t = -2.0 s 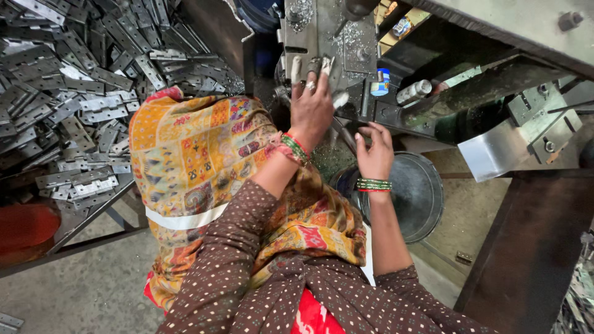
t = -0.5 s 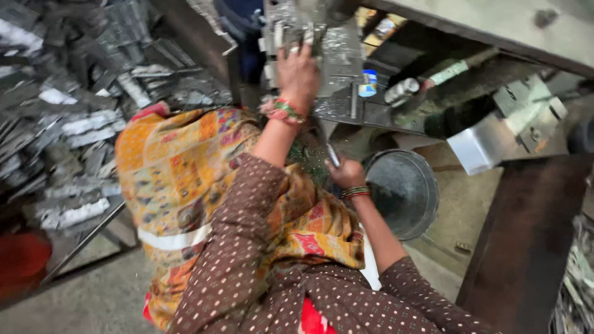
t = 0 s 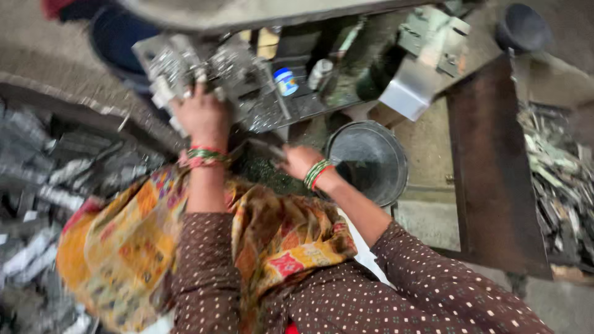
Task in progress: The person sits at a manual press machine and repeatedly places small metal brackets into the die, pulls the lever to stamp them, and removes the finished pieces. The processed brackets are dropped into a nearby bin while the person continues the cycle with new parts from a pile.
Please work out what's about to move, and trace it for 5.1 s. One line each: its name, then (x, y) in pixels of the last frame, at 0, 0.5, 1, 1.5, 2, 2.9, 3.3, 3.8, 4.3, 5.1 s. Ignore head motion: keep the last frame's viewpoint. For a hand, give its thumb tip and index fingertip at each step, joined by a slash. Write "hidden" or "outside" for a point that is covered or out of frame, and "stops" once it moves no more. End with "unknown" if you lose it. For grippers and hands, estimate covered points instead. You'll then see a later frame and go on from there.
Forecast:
steel press lever handle: (277, 152) (276, 160) (283, 139) (286, 136) (279, 134) (284, 143) (276, 136) (276, 137) (272, 140) hidden
small metal hinge: hidden hidden hidden hidden (44, 109) (51, 145) (57, 139) (74, 139) (166, 145) (262, 132)
left hand: (217, 100)/(213, 102) (194, 103)/(191, 100) outside (77, 122)/(70, 108) (78, 125)/(81, 126) (47, 155)/(48, 154) (69, 146)/(51, 145) (76, 153)/(64, 143) (175, 150)/(164, 140) (260, 154)/(244, 136)
right hand: (282, 168)/(292, 157) (279, 170)/(288, 159) (282, 154)/(293, 139) (284, 148)/(298, 137) (277, 145)/(291, 136) (284, 153)/(296, 143) (279, 149)/(290, 138) (280, 149)/(291, 138) (266, 148)/(270, 127) (279, 130)/(285, 131)

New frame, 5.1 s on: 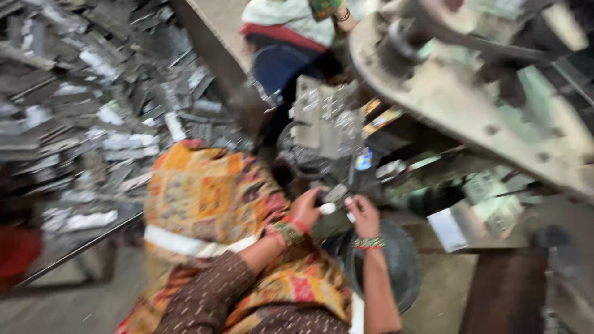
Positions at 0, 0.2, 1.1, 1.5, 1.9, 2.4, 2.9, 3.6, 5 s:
steel press lever handle: hidden hidden hidden hidden hidden (342, 196) (341, 198) (333, 214) (337, 207)
small metal hinge: (335, 194) (336, 197) (343, 198) (344, 199) (342, 195) (326, 151) (316, 124) (319, 119) (321, 116)
left hand: (322, 208)/(320, 188) (326, 207)/(319, 190) (326, 208)/(328, 194) (328, 206)/(331, 195) (338, 200)/(337, 183) (334, 164)/(337, 151) (327, 150)/(326, 137) (332, 142)/(328, 139) (329, 139)/(327, 137)
right hand: (349, 201)/(351, 203) (346, 201)/(350, 205) (346, 202)/(357, 208) (350, 201)/(359, 207) (352, 203)/(358, 202) (345, 199)/(353, 190) (341, 201)/(349, 195) (323, 218)/(336, 212) (328, 215)/(342, 215)

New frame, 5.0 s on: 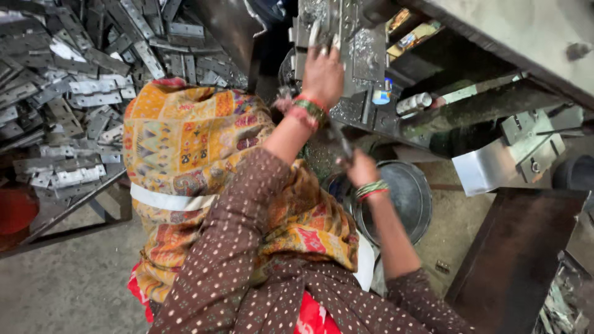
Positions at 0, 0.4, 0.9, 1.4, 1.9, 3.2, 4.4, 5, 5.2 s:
steel press lever handle: (346, 148) (340, 152) (339, 161) (358, 143) (358, 143) (355, 145) (343, 158) (347, 158) (350, 152)
small metal hinge: (325, 33) (324, 24) (328, 28) (325, 49) (346, 77) (322, 66) (323, 51) (331, 45) (333, 43)
left hand: (336, 66)/(334, 63) (333, 60)/(330, 59) (335, 62)/(333, 60) (333, 91)/(329, 92) (338, 88)/(342, 74) (334, 96)/(333, 88) (339, 78)/(335, 75) stops
right hand: (336, 158)/(351, 156) (330, 165)/(342, 166) (329, 164)/(339, 166) (360, 136)/(373, 124) (359, 138)/(368, 132) (350, 146)/(358, 141) (333, 161)/(344, 160) (336, 164)/(348, 163) (339, 163)/(355, 158)

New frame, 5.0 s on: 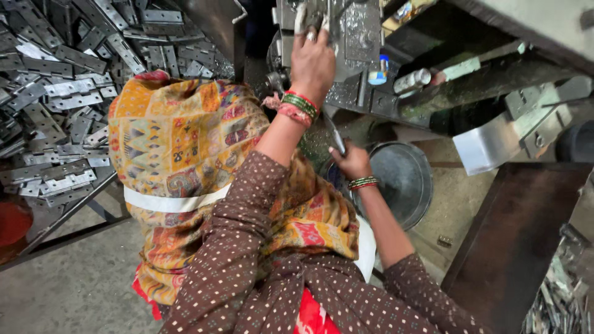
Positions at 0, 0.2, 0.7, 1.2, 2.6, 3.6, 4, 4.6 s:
small metal hinge: (313, 19) (315, 16) (311, 12) outside hidden hidden hidden hidden
left hand: (328, 51)/(324, 51) (328, 54)/(324, 53) (332, 47)/(325, 48) (322, 43)/(321, 45) (134, 10)/outside (187, 23)/outside (180, 21)/outside (183, 16)/outside
right hand: (328, 146)/(342, 144) (332, 146)/(349, 139) (325, 145)/(341, 141) (325, 146)/(337, 143) (256, 109)/(256, 93) (74, 113)/outside (54, 217)/(14, 142) (47, 283)/(23, 275)

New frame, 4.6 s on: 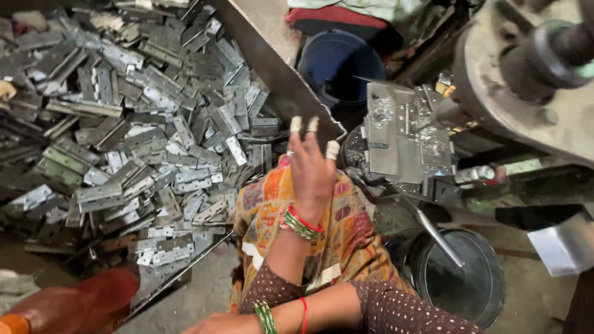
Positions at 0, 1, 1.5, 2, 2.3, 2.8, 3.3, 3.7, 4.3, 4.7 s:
left hand: (332, 141)/(312, 121) (330, 150)/(319, 136) (333, 151)/(317, 136) (331, 151)/(315, 133) (324, 147)/(312, 127) (320, 147)/(304, 132) (321, 149)/(308, 131) (319, 151)/(307, 133) (317, 149)/(300, 130) (323, 145)/(304, 123)

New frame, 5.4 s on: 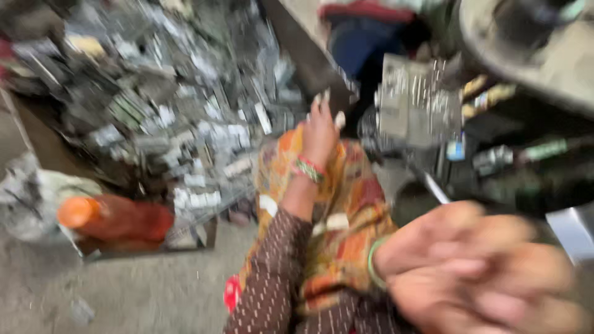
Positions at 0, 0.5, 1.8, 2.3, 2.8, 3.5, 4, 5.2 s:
steel press lever handle: (437, 190) (437, 190) (437, 190) (437, 190) (437, 190) (430, 202) (421, 188) (415, 194)
small metal hinge: hidden hidden hidden (239, 99) (234, 86) (385, 119) (392, 120) (398, 103)
left hand: (344, 118)/(327, 97) (333, 115)/(317, 94) (243, 129)/(228, 119) (252, 111)/(243, 101) (233, 108)/(231, 91) (386, 126)/(369, 113) (407, 148)/(401, 138) (408, 129)/(404, 125)
right hand: (349, 264)/(335, 240) (257, 161)/(249, 161) (249, 241)/(228, 253) (263, 221)/(258, 228) (250, 208)/(241, 212) (436, 189)/(445, 178) (412, 196)/(430, 197) (407, 206)/(424, 202)

